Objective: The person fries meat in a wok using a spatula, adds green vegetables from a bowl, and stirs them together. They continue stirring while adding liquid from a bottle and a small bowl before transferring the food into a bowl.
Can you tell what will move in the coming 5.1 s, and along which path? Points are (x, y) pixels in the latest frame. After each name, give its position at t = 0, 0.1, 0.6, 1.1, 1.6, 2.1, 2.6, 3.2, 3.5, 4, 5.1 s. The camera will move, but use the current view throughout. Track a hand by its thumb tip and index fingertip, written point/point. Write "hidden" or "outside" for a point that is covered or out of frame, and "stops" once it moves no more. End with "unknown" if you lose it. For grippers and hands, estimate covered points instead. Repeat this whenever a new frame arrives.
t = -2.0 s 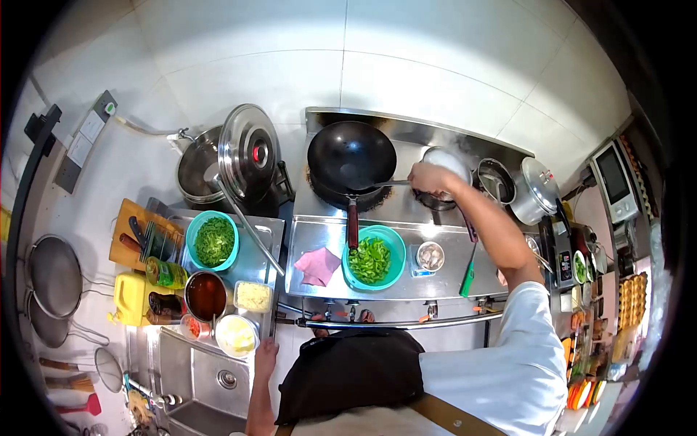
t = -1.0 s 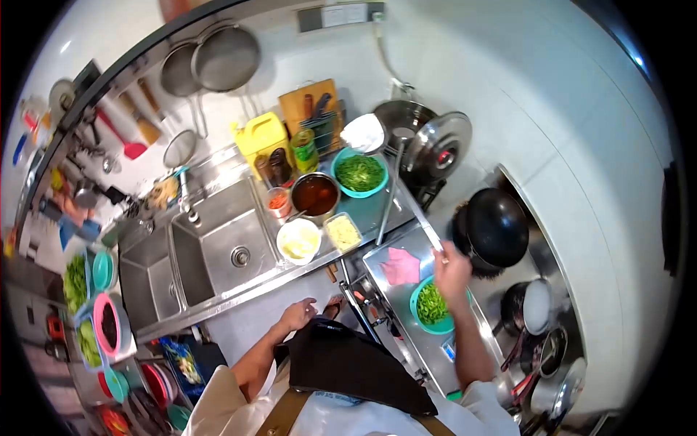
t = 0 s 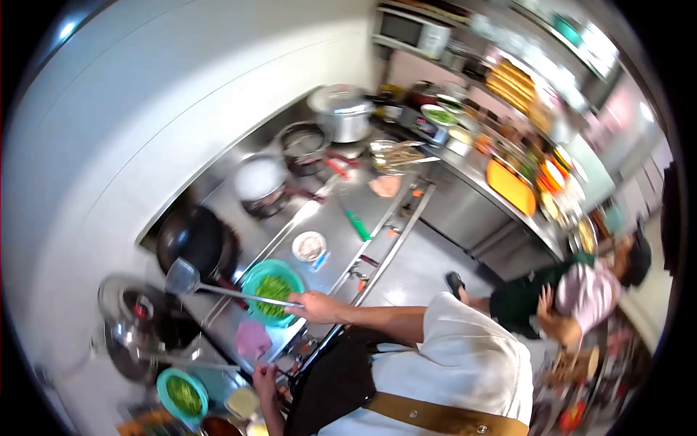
long metal spatula: (231, 293) (244, 280) (268, 263) (266, 281) (318, 290) (406, 285) (391, 289) (316, 284) (283, 289) (260, 286) (258, 255)
left hand: (272, 366)/(272, 368) (264, 348)/(266, 349) (231, 290)/(241, 297) (222, 298)/(232, 304) (236, 325)/(249, 327) (331, 360)/(332, 364) (342, 365)/(342, 371) (311, 368)/(310, 378) (299, 366)/(299, 377) (291, 357)/(293, 356) (277, 353)/(276, 352)
right hand: (288, 311)/(290, 307) (300, 306)/(303, 302) (316, 295)/(320, 291) (317, 313)/(322, 307) (372, 320)/(373, 314) (435, 321)/(430, 318) (422, 323)/(418, 319) (361, 316)/(365, 314) (329, 322)/(333, 320) (308, 319)/(310, 314) (296, 278)/(296, 272)

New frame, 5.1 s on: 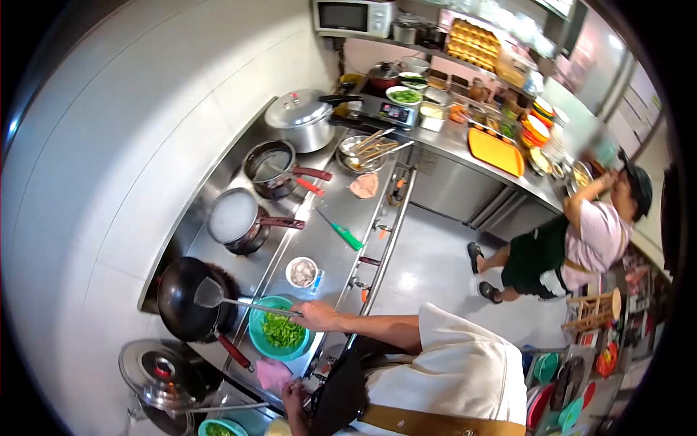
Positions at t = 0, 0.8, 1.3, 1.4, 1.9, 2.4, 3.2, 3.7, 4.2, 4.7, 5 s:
long metal spatula: (251, 306) (257, 306) (249, 310) (248, 311) (232, 319) (203, 290) (206, 324) (225, 388) outside outside outside
left hand: (299, 384)/(297, 382) (302, 379)/(303, 375) (305, 386)/(303, 380) (306, 385)/(306, 380) (308, 388)/(305, 385) (315, 396)/(313, 392) outside outside outside outside outside
right hand: (293, 320)/(293, 312) (300, 320)/(303, 315) (292, 326)/(296, 321) (291, 326)/(295, 321) (281, 329)/(282, 322) (231, 282)/(231, 272) (255, 325)/(260, 321) (265, 378)/(265, 370) (272, 425)/(270, 417) outside/(272, 432) outside/(288, 432)

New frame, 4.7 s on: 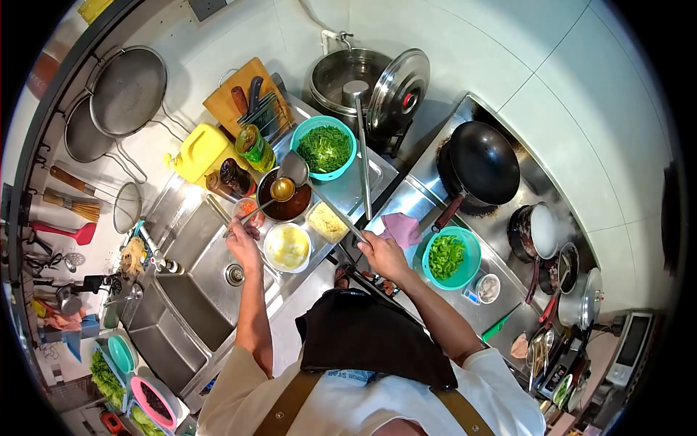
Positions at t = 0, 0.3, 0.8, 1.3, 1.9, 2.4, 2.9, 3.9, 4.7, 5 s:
long metal spatula: (327, 203) (324, 218) (418, 210) (514, 216) (500, 218) (370, 202) (416, 189) (483, 178) (511, 209) (488, 185)
small metal ladle: (261, 207) (263, 203) (360, 164) (483, 158) (466, 152) (302, 176) (270, 209) (260, 216) stops
left hand: (233, 220)/(246, 216) (238, 210)/(251, 207) (342, 161)/(350, 163) (491, 157)/(488, 158) (459, 140)/(462, 145) (277, 199)/(287, 191) (257, 231)/(263, 222) (315, 259)/(310, 249) (360, 267)/(364, 257) (371, 271)/(370, 271)
right hand: (363, 246)/(364, 235) (361, 256)/(359, 253) (439, 258)/(430, 260) (501, 258)/(503, 255) (493, 255)/(487, 253) (400, 252)/(393, 253) (437, 240)/(429, 236) (479, 206)/(475, 210) (521, 231)/(519, 237) (489, 215)/(488, 217)

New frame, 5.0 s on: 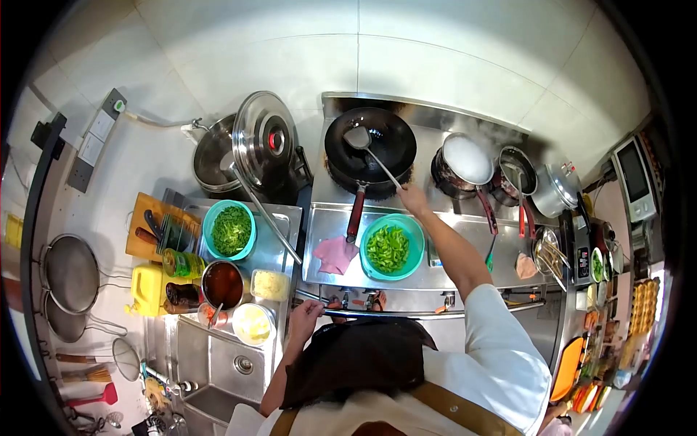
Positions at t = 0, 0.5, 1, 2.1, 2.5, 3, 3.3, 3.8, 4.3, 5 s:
long metal spatula: (380, 163) (420, 173) (431, 181) (414, 170) (402, 170) (412, 162) (401, 170) (411, 167) (401, 172) (400, 174)
small white bowl: (449, 246) (449, 246) (448, 247) (392, 245) (346, 186) (350, 145) stops
pale meat slices: (449, 246) (449, 246) (448, 247) (383, 241) (338, 182) (349, 147) (352, 152) (351, 152) (384, 152) (385, 157)
left hand: (320, 307)/(321, 307) (368, 267)/(358, 259) (435, 260)/(434, 251) (375, 248)/(380, 244) (325, 189)/(332, 188) (341, 147)/(344, 145) stops
right hand: (399, 189)/(401, 189) (461, 191)/(461, 183) (456, 207)/(456, 206) (425, 206)/(429, 206) (414, 207)/(416, 210) (444, 208)/(442, 205) (438, 209)/(438, 205) (445, 203)/(444, 200) (438, 206)/(437, 202) (438, 208)/(437, 204)

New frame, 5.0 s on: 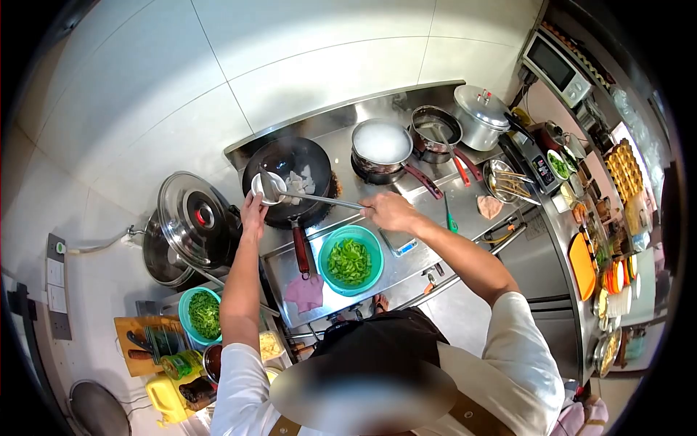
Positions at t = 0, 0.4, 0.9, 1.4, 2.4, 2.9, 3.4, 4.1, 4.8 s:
long metal spatula: (314, 198) (324, 186) (330, 194) (315, 198) (310, 196) (322, 210) (311, 213) (329, 204) (349, 204)
small white bowl: (268, 189) (267, 192) (269, 195) (270, 193) (241, 252) (243, 402) outside (271, 417) (434, 249)
pale meat slices: (298, 185) (296, 186) (299, 183) (300, 184) (282, 186) (281, 186) (280, 186) (284, 188) (317, 171)
left hand: (259, 193)/(258, 188) (257, 194)/(258, 190) (259, 194)/(260, 194) (261, 197)/(262, 194) (232, 268)/(236, 261) (250, 417)/(245, 405) outside (274, 431)/(275, 422) (426, 250)/(426, 250)
right hand: (364, 211)/(363, 207) (371, 207)/(373, 205) (376, 213)/(374, 204) (367, 215)/(369, 210) (329, 216)/(332, 218) (355, 221)/(357, 224) (342, 221)/(342, 225) (361, 217)/(365, 220) (374, 236)/(372, 230)

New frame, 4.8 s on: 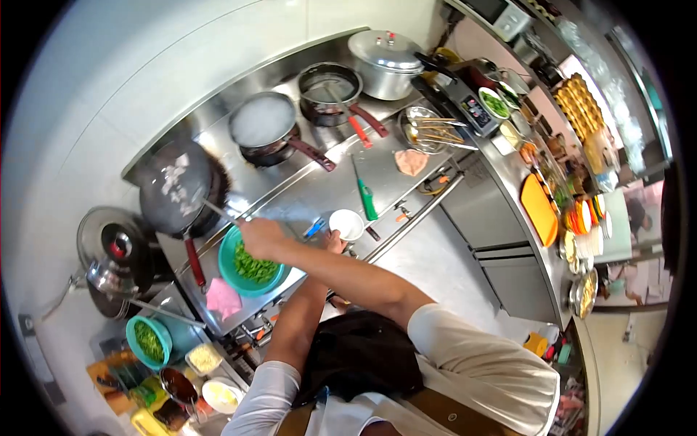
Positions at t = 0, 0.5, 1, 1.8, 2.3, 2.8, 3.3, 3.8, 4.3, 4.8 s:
long metal spatula: (216, 209) (194, 211) (175, 217) (182, 234) (184, 214) (187, 214) (171, 261) (173, 256) (166, 248) (165, 247)
small white bowl: (346, 225) (351, 195) stops
pale meat slices: (178, 183) (153, 202) (157, 212) (153, 230) (157, 205) (152, 216) (146, 242) stops
left hand: (336, 228)/(339, 226) (330, 244)/(334, 239) (222, 343)/(224, 343) (200, 264)/(205, 272) (250, 311)/(255, 311) (278, 317)/(278, 312) (285, 313)/(285, 311) stops
right hand: (251, 238)/(250, 230) (229, 213)/(231, 210) (202, 226)/(204, 221) (221, 245)/(222, 240) (212, 222)/(215, 218) (219, 233)/(220, 222) (191, 282)/(199, 285) (196, 275)/(204, 277) (192, 266)/(200, 266) (193, 267)/(202, 269)

